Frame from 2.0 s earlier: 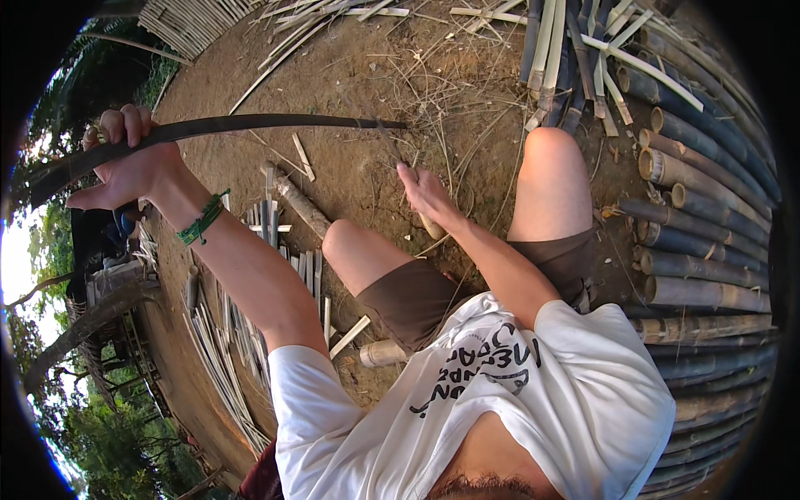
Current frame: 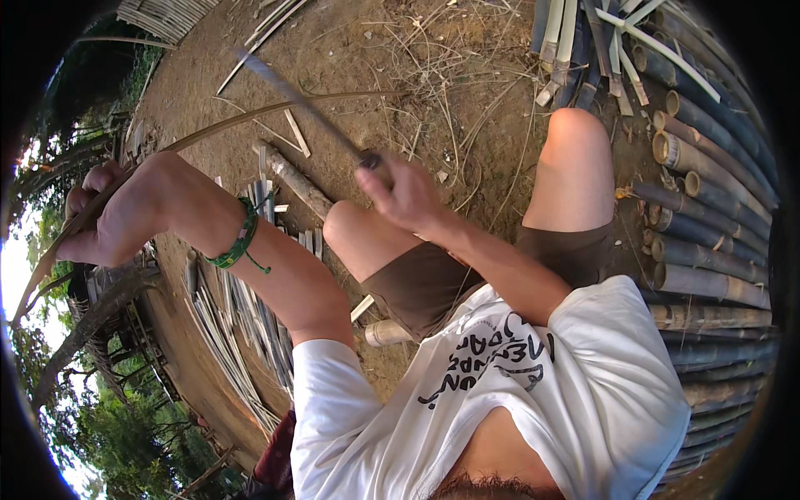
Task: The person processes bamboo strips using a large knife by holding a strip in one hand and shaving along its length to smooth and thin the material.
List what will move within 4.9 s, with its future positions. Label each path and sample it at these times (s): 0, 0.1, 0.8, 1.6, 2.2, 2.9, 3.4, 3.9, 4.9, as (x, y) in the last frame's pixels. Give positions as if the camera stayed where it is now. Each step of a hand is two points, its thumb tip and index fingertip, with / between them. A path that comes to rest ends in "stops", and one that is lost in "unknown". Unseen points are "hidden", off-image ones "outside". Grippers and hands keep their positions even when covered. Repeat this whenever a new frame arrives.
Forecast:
large knife with perforated blade and wooden handle: (328, 125) (380, 117) (307, 131) (443, 128) (431, 122) (435, 131) (435, 131) (435, 131) (427, 109)
long bamboo strip with dark skin and a middle node: (238, 119) (241, 117) (238, 126) (256, 103) (242, 126) (254, 46) (273, 45) (277, 206) (179, 227)
left hand: (58, 260)/(79, 211) (55, 256)/(77, 207) (71, 251)/(86, 214) (58, 254)/(79, 210) (65, 256)/(82, 216) unknown
right hand: (365, 174)/(379, 176) (391, 151)/(401, 162) (343, 163)/(364, 165) (433, 142)/(443, 165) (432, 126)/(448, 142) (318, 80)/(323, 75) (305, 0)/(304, 4) (345, 144)/(355, 152) (442, 160)/(449, 145)

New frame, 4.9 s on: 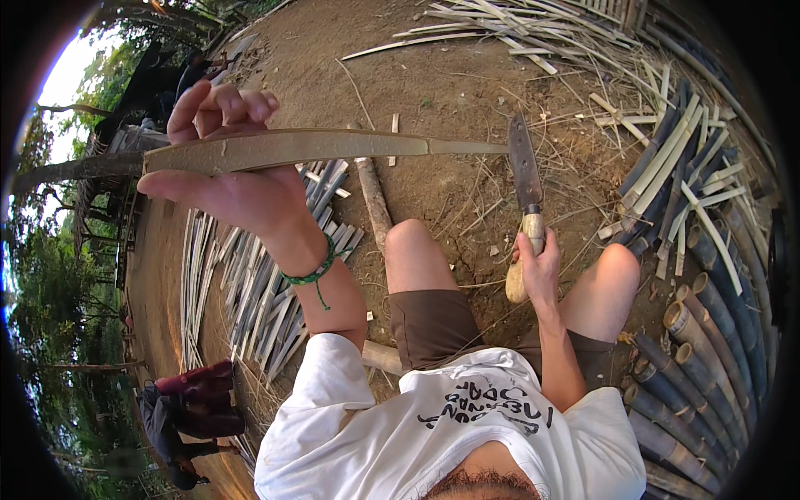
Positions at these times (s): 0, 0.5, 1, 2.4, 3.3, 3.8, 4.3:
large knife with perforated blade and wooden handle: (529, 194) (478, 157) (454, 174) (399, 195) (481, 203) (446, 195) (478, 170)
long bamboo strip with dark skin and a middle node: (362, 145) (372, 115) (352, 118) (453, 147) (463, 176) (432, 161) (421, 144)
left hand: (135, 207)/(204, 93) (141, 157)/(200, 96) (146, 190)/(229, 107) (114, 221)/(233, 119) (123, 280)/(257, 153) (130, 204)/(235, 172) (132, 154)/(212, 134)
right hand: (518, 238)/(528, 230) (495, 238)/(474, 217) (470, 267)/(460, 243) (449, 273)/(463, 248) (496, 247)/(497, 254) (474, 245)/(482, 243) (488, 204)/(484, 220)

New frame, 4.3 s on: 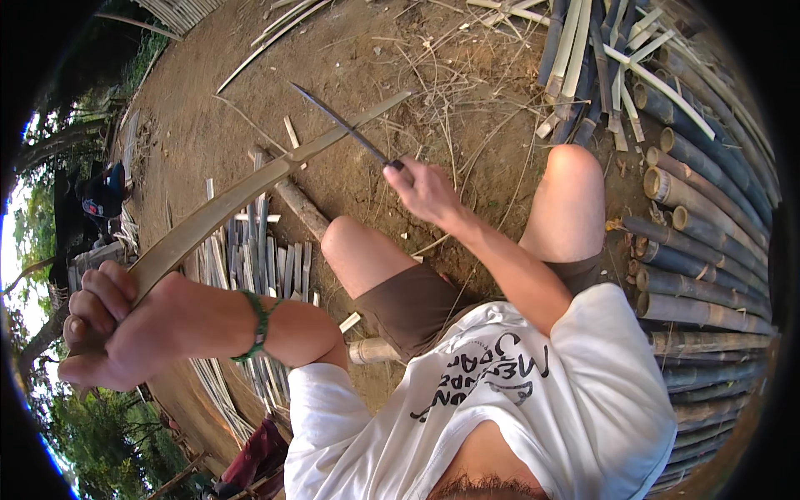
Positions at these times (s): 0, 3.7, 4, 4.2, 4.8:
large knife with perforated blade and wooden handle: (365, 142) (371, 147) (409, 158) (438, 156) (347, 155)
long bamboo strip with dark skin and a middle node: (256, 182) hidden hidden (220, 117) (216, 140)
right hand: (391, 172)/(399, 186) (392, 175)/(404, 191) (423, 175)/(434, 193) (441, 165)/(450, 186) (362, 186)/(369, 205)

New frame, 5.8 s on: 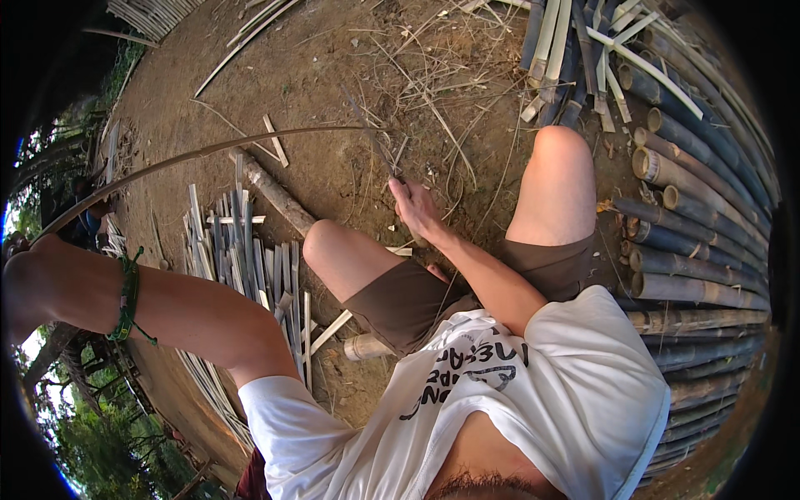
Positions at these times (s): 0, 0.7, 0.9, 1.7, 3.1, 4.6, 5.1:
large knife with perforated blade and wooden handle: (385, 162) (415, 155) (432, 161) (416, 147) (410, 145) (431, 138) (402, 157)
long bamboo strip with dark skin and a middle node: (202, 151) (199, 152) (195, 160) (186, 179) (186, 196) (217, 229) (207, 233)
right hand: (399, 178)/(402, 198) (423, 169)/(429, 186) (430, 169)/(436, 187) (415, 160)/(424, 178) (423, 152)/(418, 169) (426, 158)/(431, 162) (409, 179)/(421, 162)

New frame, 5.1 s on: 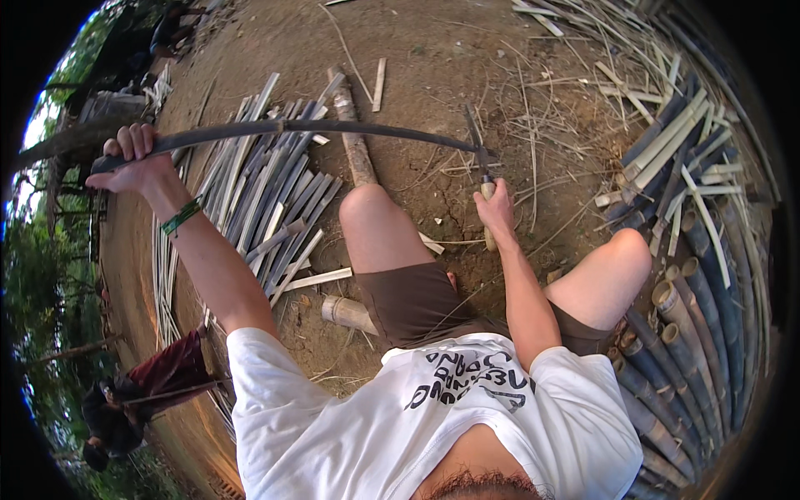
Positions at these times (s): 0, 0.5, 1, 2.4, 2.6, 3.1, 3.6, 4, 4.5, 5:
large knife with perforated blade and wooden handle: (482, 169) (516, 148) (491, 161) (502, 185) stops
long bamboo strip with dark skin and a middle node: (280, 125) (182, 178) (271, 180) hidden hidden hidden hidden hidden hidden hidden
bamboo strip with pale inner face and a node at one end: (674, 144) (674, 144) (674, 144) (674, 144) (674, 144) (686, 155) (708, 145) (565, 113) (502, 119) (427, 76)
left hand: (87, 195)/(117, 158) (87, 341)/(90, 313) (254, 220)/(261, 228) (390, 141)/(393, 130) (436, 158)/(438, 149) (465, 184)/(465, 177) (480, 173)/(485, 164) (458, 146)/(466, 119) (435, 165)/(429, 145) (385, 104)/(378, 100)
right hand: (477, 191)/(493, 183) (501, 168)/(511, 166) (480, 194)/(501, 177) (637, 190)/(635, 190) (617, 205)/(617, 214) (628, 188)/(629, 195) (668, 210)/(663, 210) (518, 192)/(509, 181) (422, 217)/(420, 215) (475, 179)/(467, 187)

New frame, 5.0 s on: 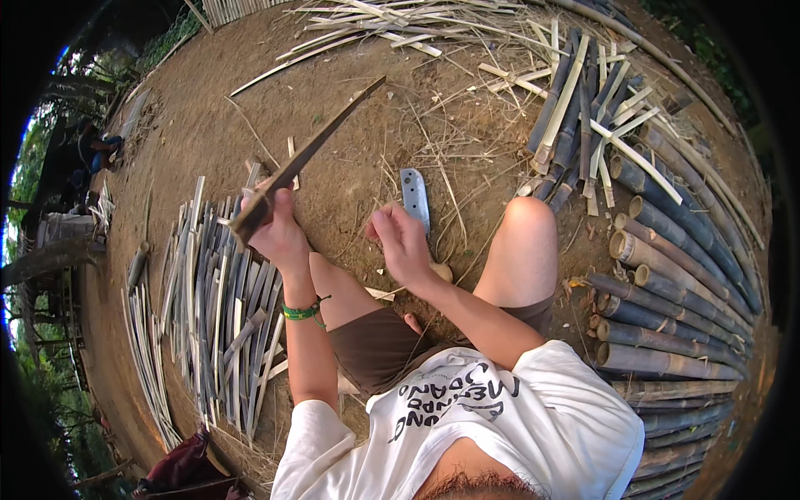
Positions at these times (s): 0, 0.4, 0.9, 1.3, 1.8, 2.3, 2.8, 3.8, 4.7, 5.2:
large knife with perforated blade and wooden handle: (416, 210) (418, 223) (421, 211) (372, 145) (315, 164) (267, 191) (340, 168) (415, 173) (353, 129) (399, 196)
bamboo strip with pale inner face and a node at one end: (306, 152) (280, 134) (248, 162) (247, 144) (264, 134) (271, 134) (283, 134) (251, 110) (281, 101) (272, 94)
left hand: (284, 186)/(278, 184) (205, 179)/(213, 175) (90, 236)/(126, 182) (85, 232)/(146, 158) (87, 205)/(159, 148) (87, 198)/(160, 165) (89, 201)/(145, 160) (79, 138)/(125, 105) (153, 52)/(163, 100) (181, 41)/(178, 80)
right hand: (382, 224)/(380, 232) (419, 271)/(425, 248) (410, 234)/(423, 231) (387, 209)/(379, 205) (352, 240)/(352, 219) (341, 258)/(350, 222) (374, 222)/(377, 212) (417, 178)/(414, 202) (365, 174)/(373, 183) (403, 208)/(410, 228)

